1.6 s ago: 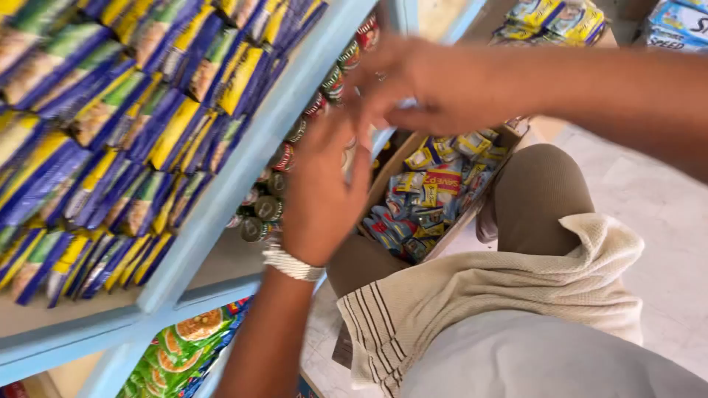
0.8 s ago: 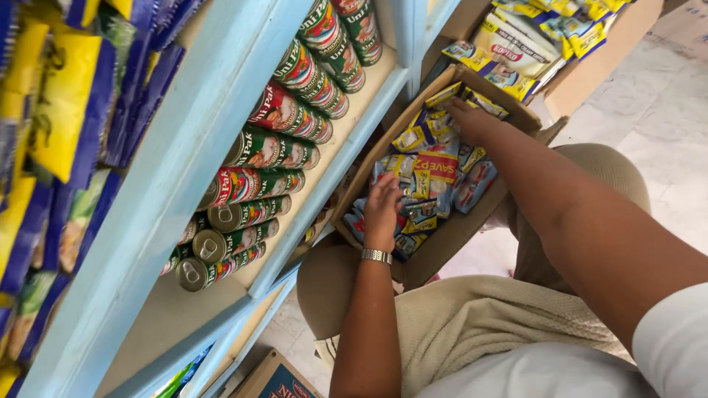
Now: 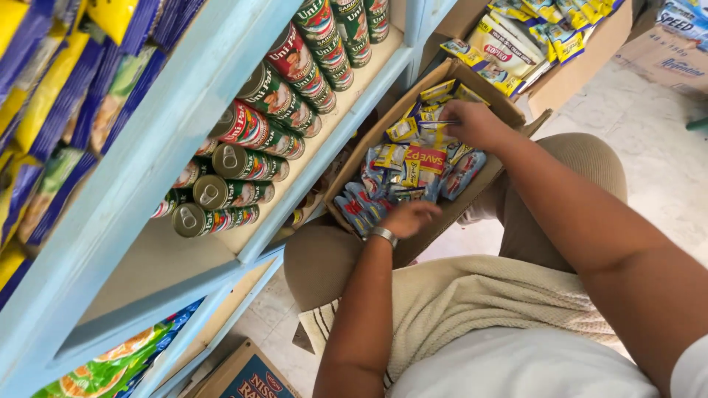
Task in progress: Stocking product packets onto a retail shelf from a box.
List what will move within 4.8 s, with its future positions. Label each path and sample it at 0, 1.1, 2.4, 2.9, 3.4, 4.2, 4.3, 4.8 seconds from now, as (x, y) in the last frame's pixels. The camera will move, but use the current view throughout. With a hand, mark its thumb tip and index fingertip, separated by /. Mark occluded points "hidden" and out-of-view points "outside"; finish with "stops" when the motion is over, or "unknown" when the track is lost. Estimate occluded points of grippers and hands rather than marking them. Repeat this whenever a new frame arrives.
yellow and blue Birch Tree twin sachet: (435, 119) (415, 188) (381, 203) (415, 205) (417, 224) (427, 223) (429, 222) (431, 259)
left hand: (430, 218)/(439, 213) (369, 218)/(374, 211) (345, 239)/(331, 230) (368, 233)/(370, 219) (343, 233)/(362, 232) (360, 240)/(374, 237) (366, 242)/(381, 233) (426, 248)/(411, 225)
right hand: (447, 135)/(446, 123) (475, 150)/(469, 148) (432, 163)/(433, 154) (465, 172)/(467, 170) (479, 174)/(478, 184) (488, 178)/(491, 187) (489, 180)/(490, 188) (440, 255)/(448, 242)

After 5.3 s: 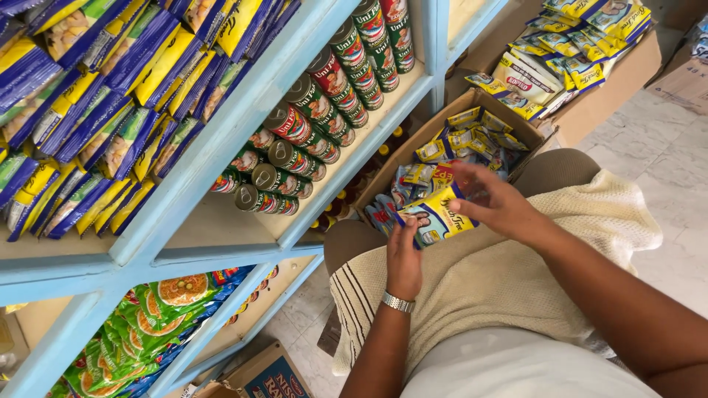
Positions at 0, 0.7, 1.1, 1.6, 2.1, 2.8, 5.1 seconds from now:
yellow and blue Birch Tree twin sachet: (437, 217) (448, 239) (442, 226) (430, 213) outside outside hidden
left hand: (412, 219)/(422, 211) (420, 233)/(432, 232) (423, 235)/(422, 224) (419, 237)/(405, 220) (292, 62)/(263, 15) outside (387, 13)/outside
right hand: (456, 199)/(461, 161) (463, 229)/(452, 213) (463, 230)/(465, 202) (465, 221)/(461, 202) (380, 6)/outside outside unknown

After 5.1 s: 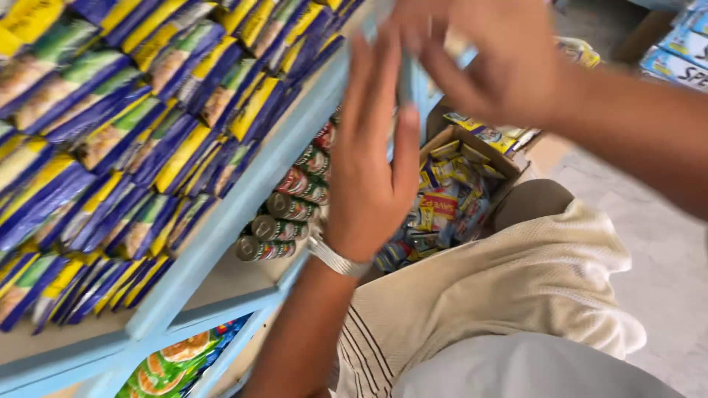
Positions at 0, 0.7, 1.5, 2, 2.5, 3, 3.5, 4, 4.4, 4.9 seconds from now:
yellow and blue Birch Tree twin sachet: hidden hidden (437, 151) (400, 200) (422, 256) (420, 272) (424, 279) (433, 266) (428, 300) (437, 286)
left hand: (406, 106)/(388, 56) (409, 197)/(406, 187) (404, 194)/(401, 185) (376, 206)/(396, 203) (395, 290)/(385, 249) (369, 279)/(384, 274) (360, 291)/(380, 291) (373, 290)/(371, 271) (380, 282)/(385, 259) (388, 280)/(416, 267)

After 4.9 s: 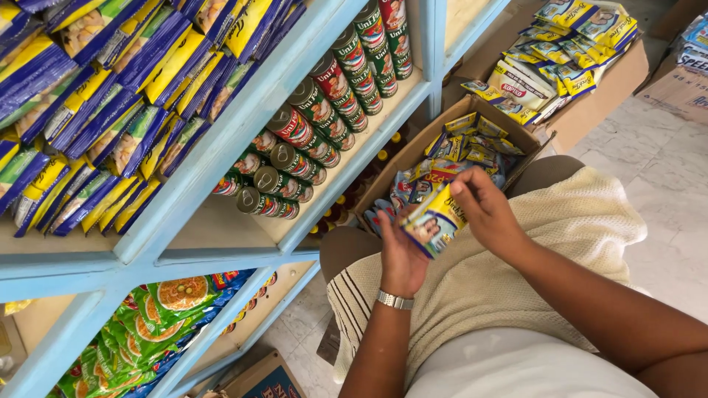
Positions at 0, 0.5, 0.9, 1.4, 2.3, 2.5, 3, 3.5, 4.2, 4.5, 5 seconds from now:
yellow and blue Birch Tree twin sachet: (434, 221) (440, 223) (463, 235) (448, 232) outside outside outside outside hidden hidden hidden
left hand: (388, 213)/(417, 205) (414, 221)/(424, 220) (438, 230)/(443, 218) (430, 229)/(429, 206) (321, 4)/outside outside outside outside outside outside outside
right hand: (453, 190)/(453, 193) (461, 203)/(451, 183) (480, 215)/(475, 217) (481, 234)/(468, 209) outside outside outside outside outside outside outside

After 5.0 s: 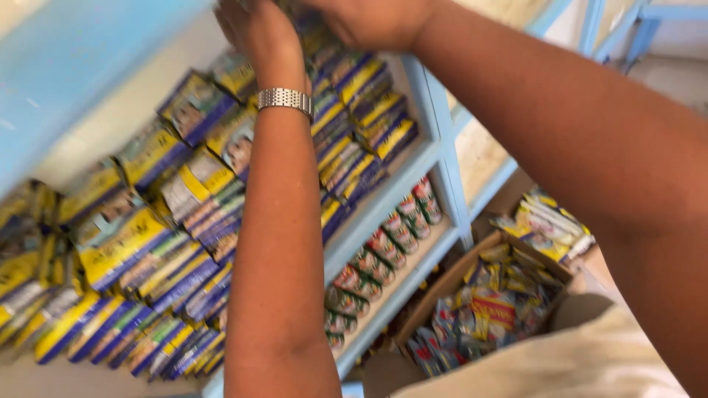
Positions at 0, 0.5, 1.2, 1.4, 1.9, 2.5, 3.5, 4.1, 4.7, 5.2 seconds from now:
yellow and blue Birch Tree twin sachet: hidden hidden hidden hidden hidden (466, 231) (460, 278) (451, 321) (464, 323) (470, 330)
left hand: outside (414, 242)/(409, 226) (438, 278)/(433, 270) (421, 278)/(414, 270) (426, 270)/(423, 263) (429, 279)/(426, 270) (434, 318)/(436, 309) (410, 339)/(422, 344) (429, 347)/(442, 344) (418, 343)/(440, 351)

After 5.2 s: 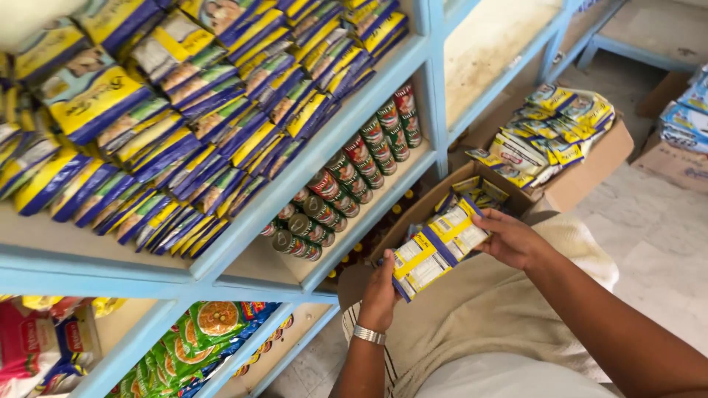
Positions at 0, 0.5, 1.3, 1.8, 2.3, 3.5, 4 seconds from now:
yellow and blue Birch Tree twin sachet: (438, 248) (440, 251) (418, 222) (430, 235) (443, 232) (407, 118) outside
left hand: (391, 255)/(410, 265) (414, 264)/(424, 263) (398, 228)/(411, 222) (418, 242)/(415, 228) (418, 247)/(418, 241) (387, 167)/(381, 147) (274, 14)/outside
right hand: (476, 217)/(471, 215) (469, 231)/(467, 232) (431, 245)/(425, 229) (456, 220)/(453, 202) (465, 223)/(469, 209) (459, 141)/(449, 123) outside

